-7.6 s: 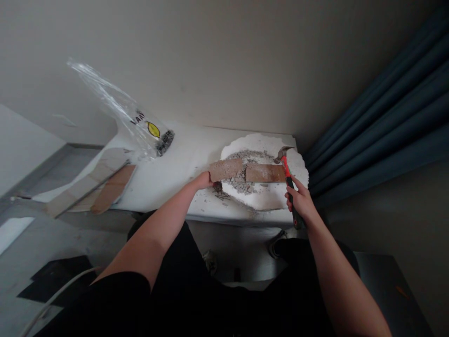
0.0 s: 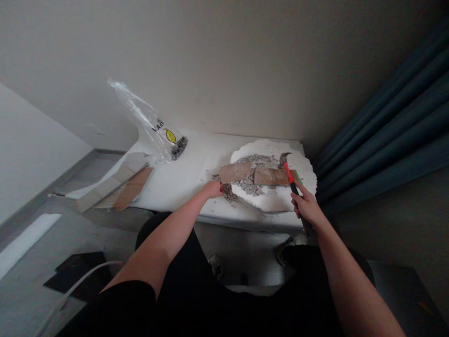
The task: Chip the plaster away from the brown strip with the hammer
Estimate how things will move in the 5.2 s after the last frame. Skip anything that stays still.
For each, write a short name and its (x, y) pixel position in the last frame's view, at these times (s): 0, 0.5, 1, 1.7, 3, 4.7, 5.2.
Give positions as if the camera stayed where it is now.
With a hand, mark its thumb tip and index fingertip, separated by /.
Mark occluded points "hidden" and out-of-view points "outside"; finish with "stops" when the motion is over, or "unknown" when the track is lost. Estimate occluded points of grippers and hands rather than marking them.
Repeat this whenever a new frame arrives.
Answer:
claw hammer with red and black handle: (293, 187) (292, 187) (292, 185) (292, 186) (284, 184) hidden hidden

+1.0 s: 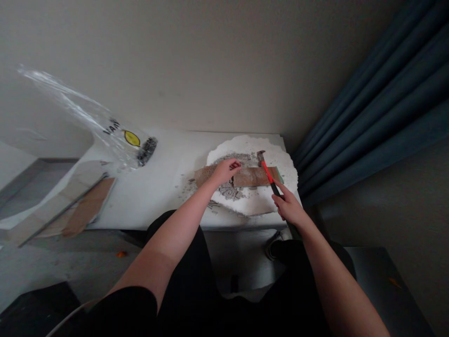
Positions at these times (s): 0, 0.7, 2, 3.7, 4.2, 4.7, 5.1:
claw hammer with red and black handle: (273, 185) (273, 186) (264, 187) hidden hidden (264, 190) (281, 186)
left hand: (240, 169)/(241, 168) (242, 170)/(241, 170) (241, 172)/(241, 162) (242, 173)/(240, 159) (230, 166)/(232, 154) (218, 164)/(218, 156) unknown

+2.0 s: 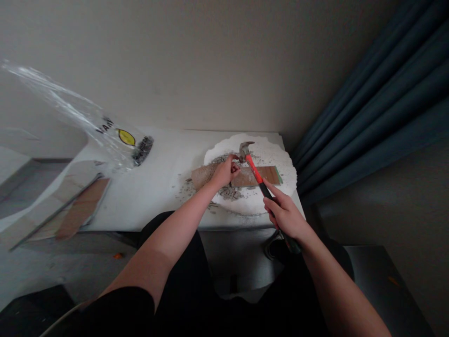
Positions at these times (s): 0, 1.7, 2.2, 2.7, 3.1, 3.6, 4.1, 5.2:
claw hammer with red and black handle: (262, 186) hidden hidden (263, 189) (280, 185) (280, 186) stops
left hand: (239, 171)/(239, 160) (240, 171)/(238, 158) (228, 165)/(230, 153) (216, 162)/(216, 155) unknown

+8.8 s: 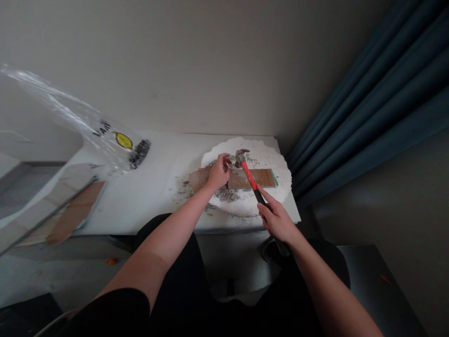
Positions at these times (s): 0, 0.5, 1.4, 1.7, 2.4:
claw hammer with red and black handle: (257, 192) (255, 194) (271, 189) stops
left hand: (227, 170)/(229, 157) (207, 164)/(206, 153) (191, 199)/(191, 197) (185, 173)/(186, 172) (239, 172)/(240, 172)
right hand: (256, 205)/(256, 187) (256, 204)/(257, 187) (269, 196)/(271, 181) stops

